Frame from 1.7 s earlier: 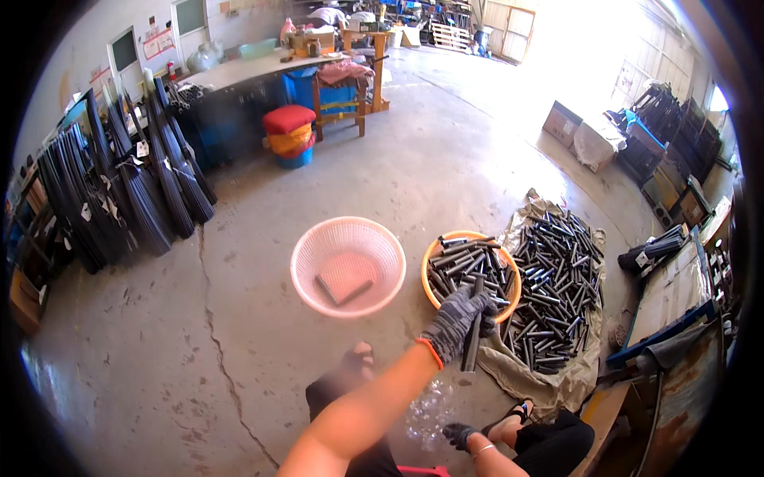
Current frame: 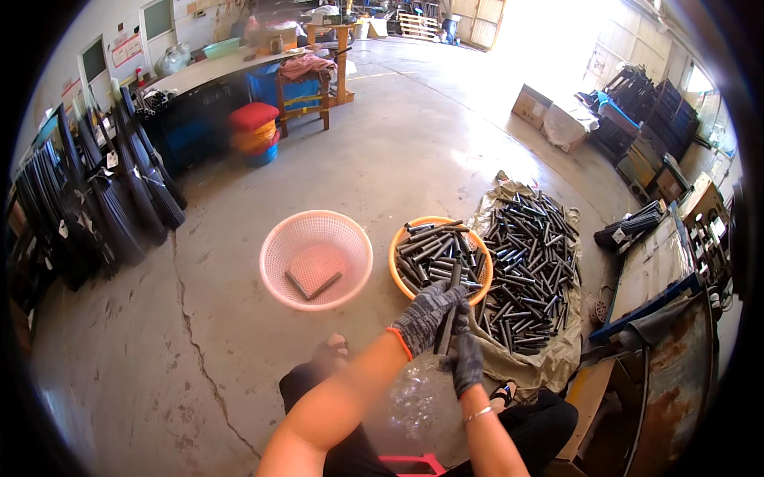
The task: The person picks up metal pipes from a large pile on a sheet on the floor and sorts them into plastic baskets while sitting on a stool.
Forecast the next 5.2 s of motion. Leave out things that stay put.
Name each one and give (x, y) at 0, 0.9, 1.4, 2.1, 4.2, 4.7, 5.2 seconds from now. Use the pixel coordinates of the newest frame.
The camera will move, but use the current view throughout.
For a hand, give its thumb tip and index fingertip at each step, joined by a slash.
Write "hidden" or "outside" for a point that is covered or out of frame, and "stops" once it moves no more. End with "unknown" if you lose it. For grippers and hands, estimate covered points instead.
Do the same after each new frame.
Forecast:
dark metal pipe: (450, 309) (449, 296) (446, 285) (440, 280) (451, 275) (468, 284) (462, 291)
left hand: (461, 286)/(463, 292) (457, 278)/(462, 282) (451, 276)/(452, 281) (453, 276)/(455, 280) (454, 278)/(459, 283) (474, 294)/(482, 293) (470, 287)/(468, 292)
right hand: (460, 338)/(456, 335) (459, 292)/(454, 285) (442, 375)/(445, 370) (433, 404)/(434, 397) (435, 388)/(441, 376) (441, 371)/(442, 367) (465, 374)/(477, 361)

